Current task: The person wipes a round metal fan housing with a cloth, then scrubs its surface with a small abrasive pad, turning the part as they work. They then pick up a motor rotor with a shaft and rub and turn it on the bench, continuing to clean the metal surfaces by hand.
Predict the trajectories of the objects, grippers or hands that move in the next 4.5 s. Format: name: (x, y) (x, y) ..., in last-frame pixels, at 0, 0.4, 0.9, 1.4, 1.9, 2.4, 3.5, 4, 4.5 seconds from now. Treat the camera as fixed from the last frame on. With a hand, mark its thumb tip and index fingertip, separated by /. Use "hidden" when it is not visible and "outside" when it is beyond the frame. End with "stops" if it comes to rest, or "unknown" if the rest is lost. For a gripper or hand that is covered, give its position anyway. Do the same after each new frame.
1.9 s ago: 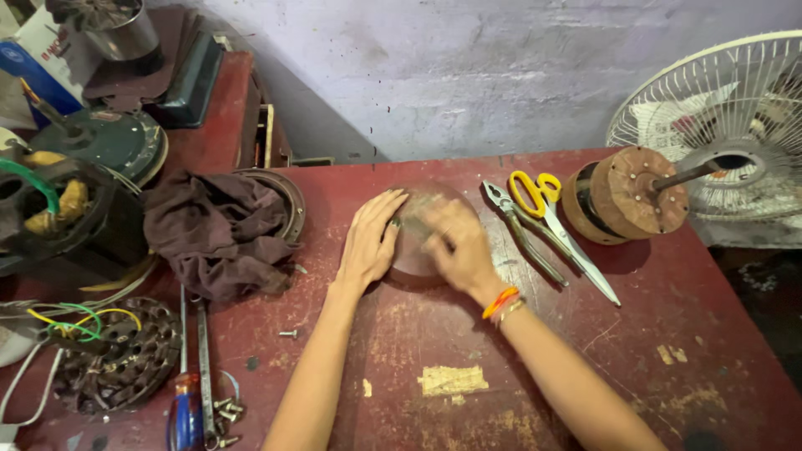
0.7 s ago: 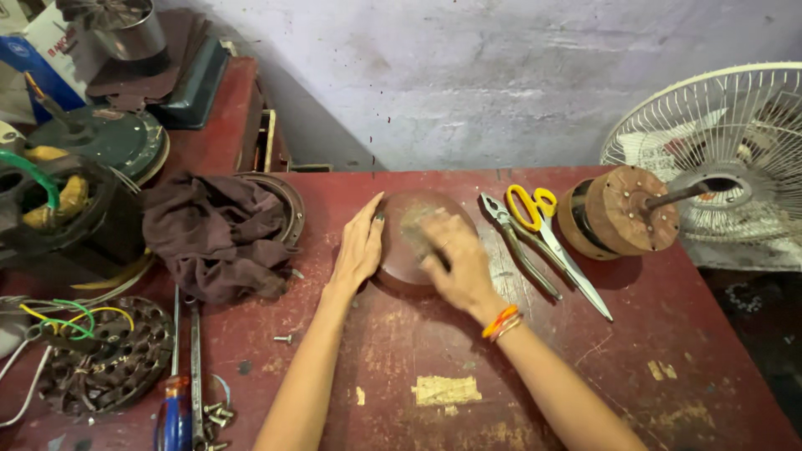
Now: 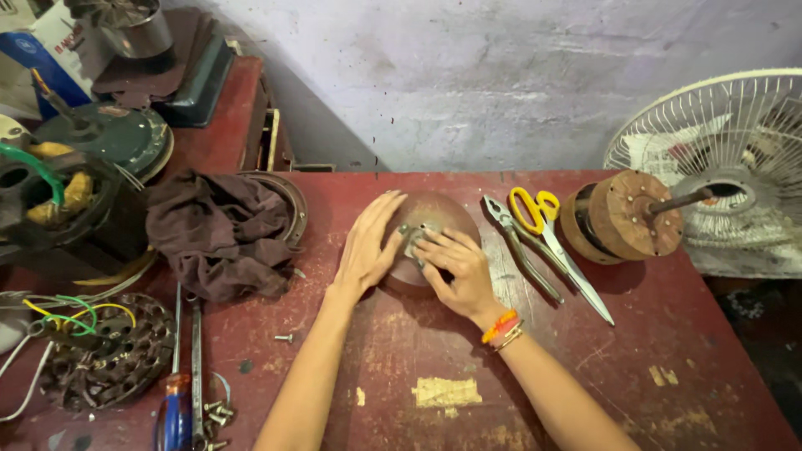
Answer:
small grey abrasive pad: (419, 242) (426, 227) (410, 208) (408, 206) (429, 231) (432, 234) (419, 217) (418, 216) (429, 238)
left hand: (400, 235)/(400, 199) (416, 247)/(413, 217) (407, 231)/(398, 198) (408, 230)/(408, 201) (403, 228)/(417, 209) (404, 233)/(418, 209) (412, 223)/(410, 209) (423, 225)/(420, 201) (416, 233)/(423, 204)
right hand: (430, 258)/(420, 247) (450, 240)/(443, 225) (460, 227)/(446, 213) (456, 227)/(448, 207) (454, 227)/(447, 208) (454, 228)/(447, 209) (463, 231)/(456, 208) (471, 223)/(456, 207) (467, 221)/(454, 208)

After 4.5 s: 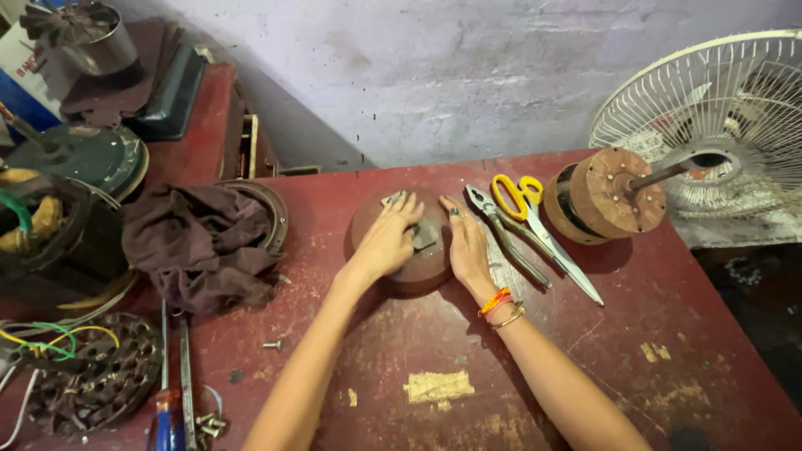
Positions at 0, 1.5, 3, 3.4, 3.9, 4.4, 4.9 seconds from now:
small grey abrasive pad: (421, 232) (408, 217) (410, 219) (415, 226) (410, 229) (396, 241) (377, 224)
left hand: (407, 227)/(412, 198) (413, 217)/(410, 185) (410, 218)/(406, 185) (411, 228)/(411, 194) (413, 237)/(418, 200) (402, 250)/(408, 209) (388, 229)/(383, 193)

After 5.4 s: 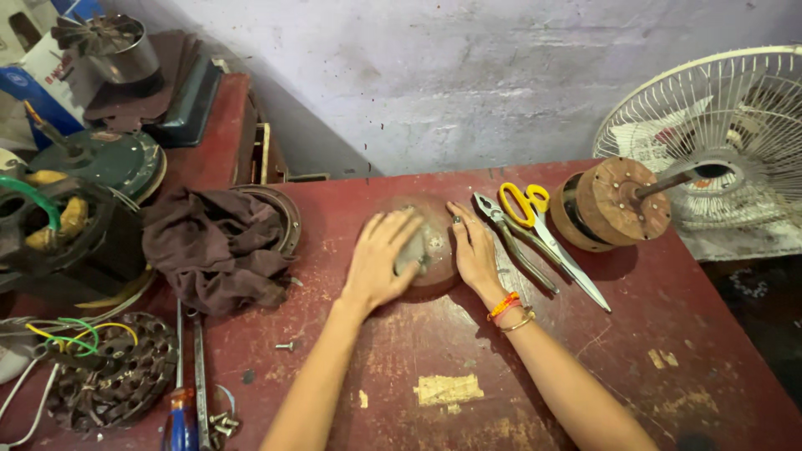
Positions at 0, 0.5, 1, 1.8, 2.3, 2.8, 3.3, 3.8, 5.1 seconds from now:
small grey abrasive pad: (410, 252) (400, 238) (403, 236) (430, 221) (418, 235) (434, 228) (407, 232) (417, 206) (414, 207)
left hand: (412, 256)/(408, 214) (404, 246)/(400, 206) (420, 261)/(372, 187) (370, 220)/(375, 205) (375, 220)/(376, 206) stops
right hand: (458, 223)/(452, 205) (459, 224)/(453, 206) (415, 263)/(399, 238) (431, 241)/(425, 224) (428, 259)/(409, 242) (438, 247)/(433, 242) (412, 275)/(406, 236) (419, 231)/(413, 215) (422, 223)/(413, 216)

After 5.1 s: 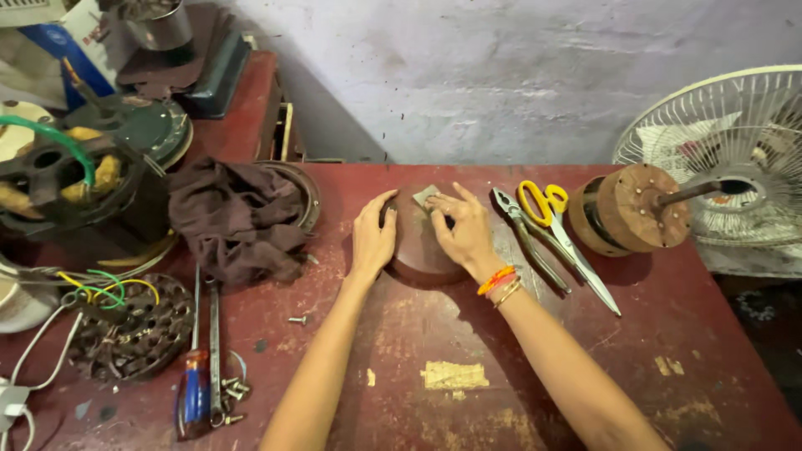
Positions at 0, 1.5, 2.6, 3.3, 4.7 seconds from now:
small grey abrasive pad: (429, 199) (418, 202) (432, 185) (416, 183) (514, 239)
left hand: (391, 210)/(392, 191) (385, 213)/(392, 193) (384, 213)/(389, 194) (380, 213)/(369, 182) (272, 230)/(237, 183)
right hand: (435, 215)/(427, 208) (429, 218)/(419, 211) (431, 198)/(424, 190) (411, 191)/(397, 185) (461, 228)/(457, 202)

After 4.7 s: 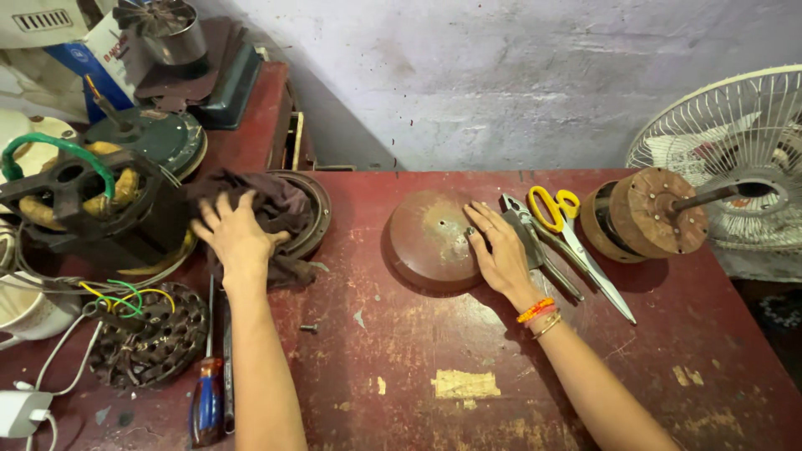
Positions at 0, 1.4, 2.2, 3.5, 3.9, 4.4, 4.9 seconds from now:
small grey abrasive pad: (525, 244) hidden hidden (508, 242) (505, 222) (441, 229) (461, 212)
dark maroon cloth: (254, 225) (441, 210) (448, 213) (192, 204) (296, 210) (277, 206) (279, 205)
left hand: (284, 236)/(250, 190) (396, 218)/(398, 200) (390, 222)/(390, 202) (122, 223)/(80, 232) (254, 209)/(250, 151) (356, 217)/(371, 199) (401, 221)/(411, 197)
right hand: (471, 234)/(467, 207) (447, 214)/(451, 178) (448, 240)/(442, 219) (505, 252)/(500, 220) (515, 236)/(500, 195) (449, 257)/(438, 236) (459, 236)/(451, 230)

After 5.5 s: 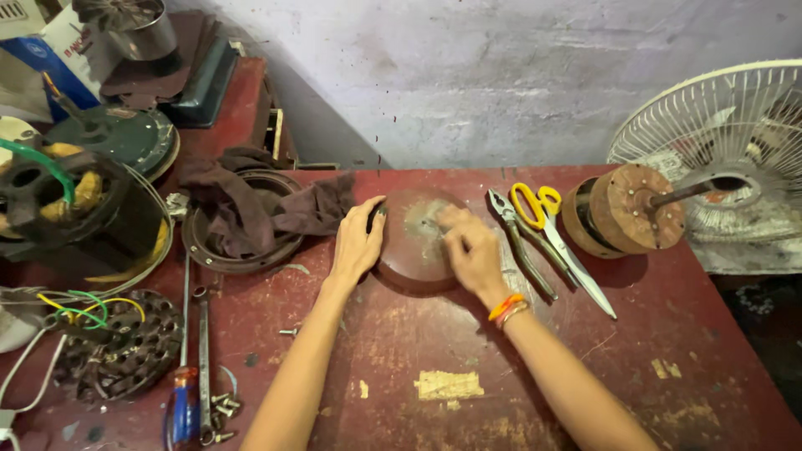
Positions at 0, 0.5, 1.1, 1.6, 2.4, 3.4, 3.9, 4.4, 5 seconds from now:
round brown domed metal fan housing: (424, 241) (424, 241) (424, 241) (424, 241) (423, 240) (422, 230) (416, 229) (420, 227) (442, 225)
small grey abrasive pad: (442, 215) (412, 241) (417, 242) (455, 208) (459, 200) (418, 233) (445, 204) (447, 203) hidden
left hand: (380, 214)/(380, 197) (378, 214)/(377, 198) (379, 215)/(379, 199) (381, 214)/(381, 197) (375, 196)/(387, 191) (381, 218)/(362, 176) (382, 213)/(381, 183) (394, 206)/(387, 170) (482, 256)/(499, 195)
right hand: (444, 236)/(435, 227) (425, 262)/(418, 237) (432, 259)/(421, 243) (446, 239)/(439, 223) (462, 219)/(460, 199) (413, 258)/(404, 223) (428, 242)/(426, 203) (444, 227)/(448, 190) (518, 202)/(488, 189)

